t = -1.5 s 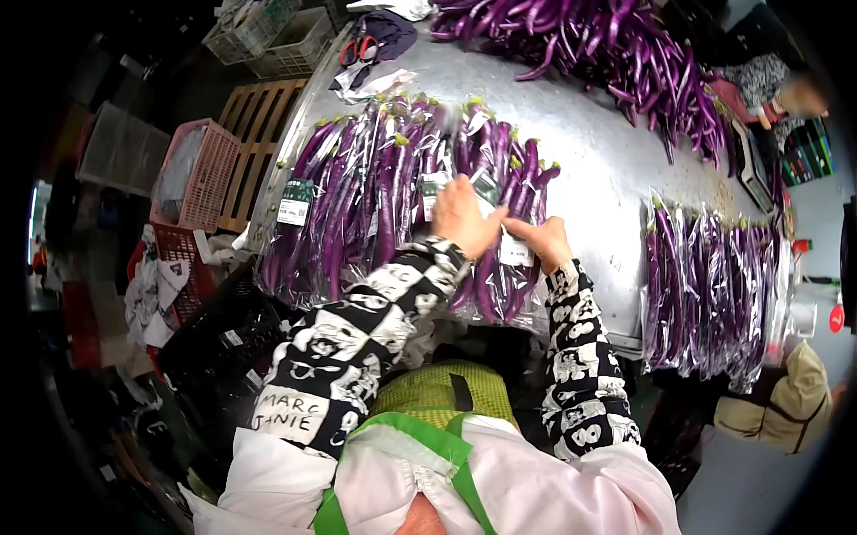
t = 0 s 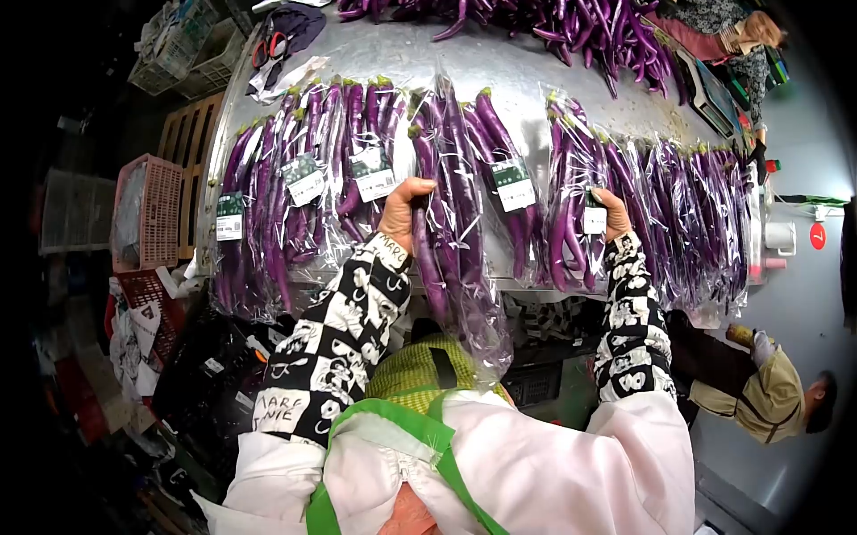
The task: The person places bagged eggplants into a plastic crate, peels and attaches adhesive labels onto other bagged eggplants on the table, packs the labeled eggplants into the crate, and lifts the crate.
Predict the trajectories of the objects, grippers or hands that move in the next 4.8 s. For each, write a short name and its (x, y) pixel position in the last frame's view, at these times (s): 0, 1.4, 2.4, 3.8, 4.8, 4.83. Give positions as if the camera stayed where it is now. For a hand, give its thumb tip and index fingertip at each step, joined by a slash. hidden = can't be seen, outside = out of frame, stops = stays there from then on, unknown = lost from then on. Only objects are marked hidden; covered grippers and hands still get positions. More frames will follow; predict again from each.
bag of eggplants: (458, 221) (436, 199) (432, 230) (212, 466) (233, 452) (233, 455)
bag of eggplants: (506, 181) (498, 184) (487, 184) hidden hidden hidden
bag of eggplants: (576, 201) (678, 238) (528, 190) (207, 397) stops
left hand: (423, 185)/(453, 179) (544, 219)/(543, 197) (427, 180)/(435, 179) (195, 464)/(197, 455) (209, 454)/(220, 442) (207, 454)/(219, 439)
right hand: (592, 189)/(587, 188) (688, 242)/(694, 223) (540, 184)/(530, 177) (195, 439)/(182, 407) (179, 423)/(185, 415) (177, 422)/(183, 415)

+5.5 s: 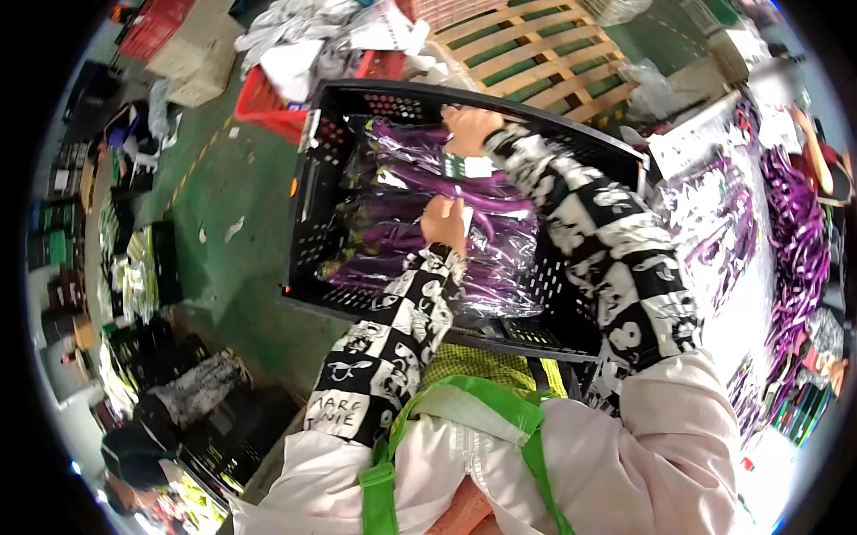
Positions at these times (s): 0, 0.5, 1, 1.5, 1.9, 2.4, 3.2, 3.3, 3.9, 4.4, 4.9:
bundle of bagged eggplants: (710, 227) (710, 227) (710, 224) (722, 241) (716, 235) (736, 263) (695, 218) (621, 223) (520, 242) (588, 255) (588, 255)
bag of eggplants: (442, 167) (457, 169) (459, 179) (459, 179) (459, 179) (459, 179) (459, 179) hidden hidden hidden hidden
left hand: (460, 205)/(448, 199) (452, 303)/(460, 240) (706, 208)/(709, 181) (712, 199)/(700, 157) (727, 214)/(716, 205) (756, 255)/(743, 241) (698, 278)/(689, 260) (618, 279)/(601, 266) (408, 257)/(389, 235) (392, 219)/(372, 208) (687, 378)/(693, 369)
right hand: (439, 139)/(447, 123) (496, 233)/(511, 193) (735, 256)/(747, 265) (768, 244)/(785, 243) (750, 275)/(755, 269) (736, 266)/(728, 264) (721, 260)/(710, 204) (664, 254)/(637, 182) (589, 322)/(585, 319) (679, 436)/(675, 434) (677, 445)/(677, 442)

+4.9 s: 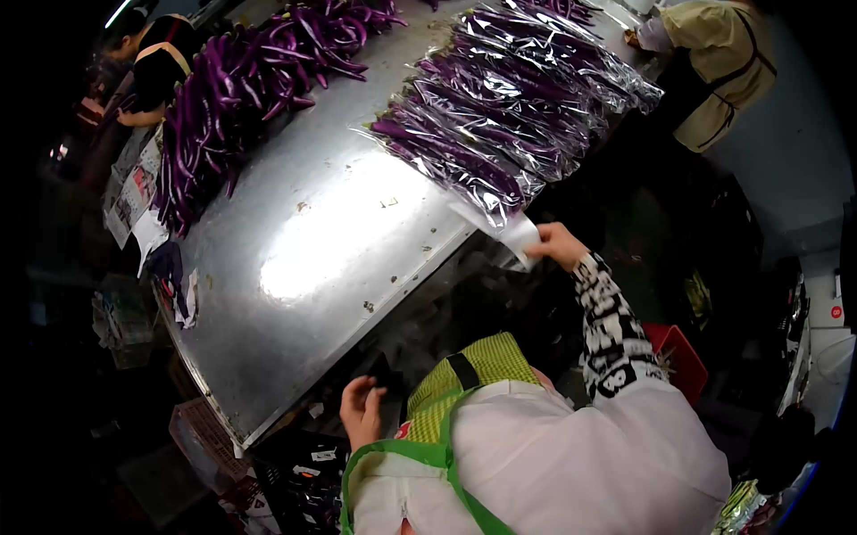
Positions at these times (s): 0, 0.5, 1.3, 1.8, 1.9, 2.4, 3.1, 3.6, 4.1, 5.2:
strip of adhesive labels: (509, 234) (540, 294) (449, 202) (395, 244) (387, 268) (426, 302) (436, 234) (448, 248) (452, 242) (327, 371)
pile of bagged eggplants: (516, 100) (516, 100) (516, 100) (516, 100) (516, 100) (516, 100) (516, 100) (509, 108) (490, 111) (384, 174)
bag of eggplants: hidden hidden hidden hidden hidden (446, 164) (446, 164) (444, 190) (433, 180) (259, 322)
left hand: (374, 392)/(365, 378) (500, 301)/(480, 252) (386, 236)/(436, 218) (262, 332)/(254, 313) (277, 311)/(255, 295) (384, 316)/(378, 289) (423, 165)/(425, 163) (440, 176)/(439, 173) (428, 181)/(426, 182) (293, 376)/(285, 373)
right hand: (525, 251)/(522, 244) (570, 325)/(562, 307) (511, 253)/(501, 227) (460, 376)/(397, 326) (448, 368)/(410, 331) (385, 378)/(376, 357) (609, 14)/(614, 24) (583, 52)/(579, 48) (565, 45)/(568, 59) (298, 305)/(295, 251)

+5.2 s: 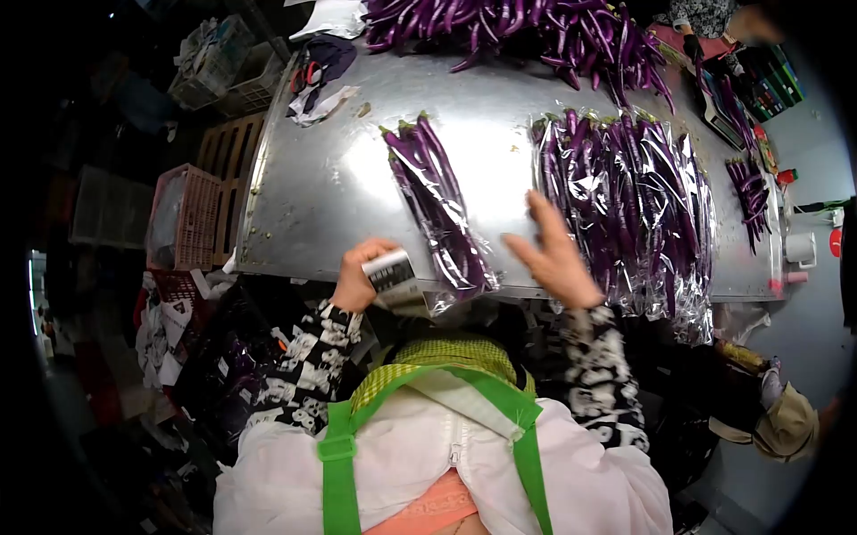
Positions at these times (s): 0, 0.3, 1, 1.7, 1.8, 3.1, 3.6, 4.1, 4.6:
strip of adhesive labels: (395, 281) (392, 360) (427, 283) (420, 328) (410, 327) (455, 365) (442, 301) (440, 296) (446, 350)
bag of eggplants: (437, 207) (415, 209) (386, 204) (409, 217) (410, 211) (319, 213) stops
bag of eggplants: hidden hidden hidden hidden hidden (435, 191) (420, 198) (420, 198) (380, 212)
left hand: (398, 272)/(395, 263) (399, 363)/(402, 344) (434, 261)/(431, 253) (401, 328)/(391, 323) (403, 327)/(393, 324) (445, 357)/(447, 351) (430, 263)/(432, 263) (431, 279)/(425, 289) (440, 341)/(426, 335)
right hand: (503, 239)/(530, 194) (440, 250)/(446, 211) (429, 265)/(429, 245) (405, 190)/(410, 186) (404, 192)/(415, 184) (417, 261)/(423, 221) (438, 274)/(435, 257) (432, 240)/(433, 234) (375, 193)/(402, 168)

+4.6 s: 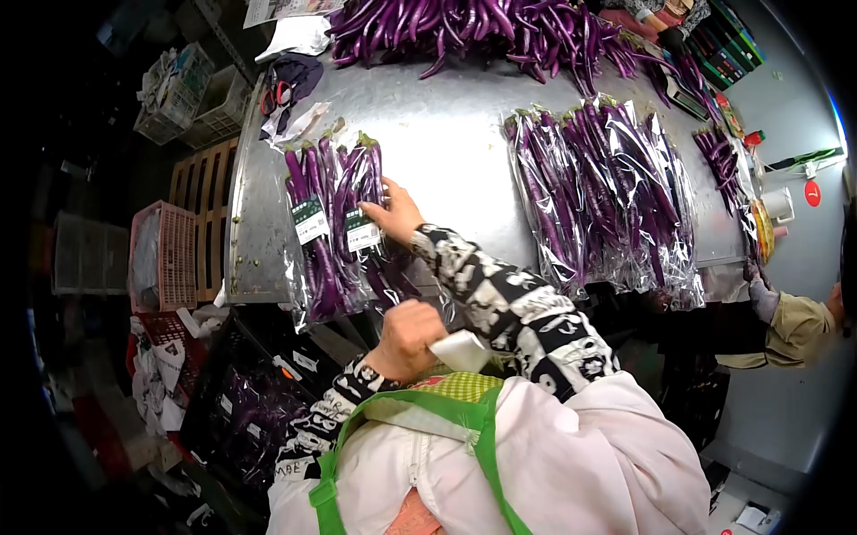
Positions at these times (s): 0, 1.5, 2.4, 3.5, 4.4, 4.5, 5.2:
strip of adhesive labels: (459, 350) (434, 296) (456, 296) (521, 276) (524, 327) (481, 295) (476, 284)
bag of eggplants: (368, 225) (320, 235) stops
bag of eggplants: hidden hidden hidden (654, 178) (453, 214) (448, 201) (448, 201)
left hand: (452, 343)/(437, 339) (421, 264)/(416, 238) (429, 304)/(423, 303) (516, 258)/(514, 255) (514, 322)/(518, 315) (475, 270)/(472, 277) (465, 291)/(464, 291)
right hand: (361, 206)/(383, 179) (456, 293)/(452, 268) (489, 193)/(491, 194) (636, 185)/(663, 189) (467, 236)/(495, 230) (484, 235)/(497, 226) (497, 222)/(494, 219)

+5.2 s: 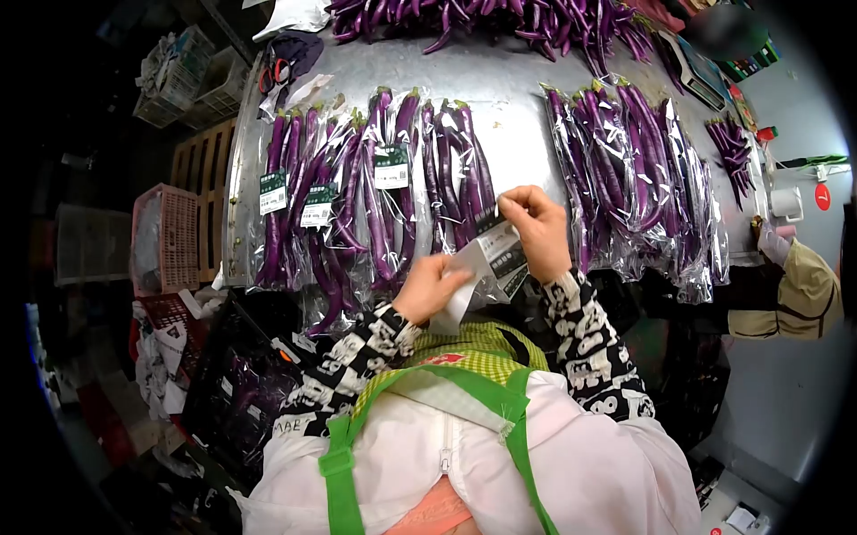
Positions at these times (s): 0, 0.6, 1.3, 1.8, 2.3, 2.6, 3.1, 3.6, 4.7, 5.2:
strip of adhesive labels: (479, 267) (508, 305) (510, 321) (498, 274) (503, 270) (501, 311) (512, 279) (511, 255) (530, 312) (539, 313)
bag of eggplants: hidden hidden (596, 171) (510, 173) stops
bag of eggplants: hidden hidden hidden hidden hidden (574, 166) (582, 157) (548, 195) (546, 202) (454, 154)
left hand: (468, 274)/(467, 273) (506, 304)/(507, 290) (524, 324)/(525, 311) (496, 252)/(501, 252) (499, 248)/(491, 258) (459, 306)/(458, 302) (521, 271)/(522, 261) (515, 232)/(520, 226) (531, 315)/(527, 307) (550, 313)/(549, 309)
right hand: (503, 203)/(500, 200) (458, 177)/(479, 147) (582, 137)/(599, 141) (530, 206)/(525, 198) (522, 240)/(519, 235) (506, 172)/(514, 162) (568, 184)/(587, 162) (545, 230)/(556, 212) (548, 185)/(565, 196) (553, 137)/(596, 120)

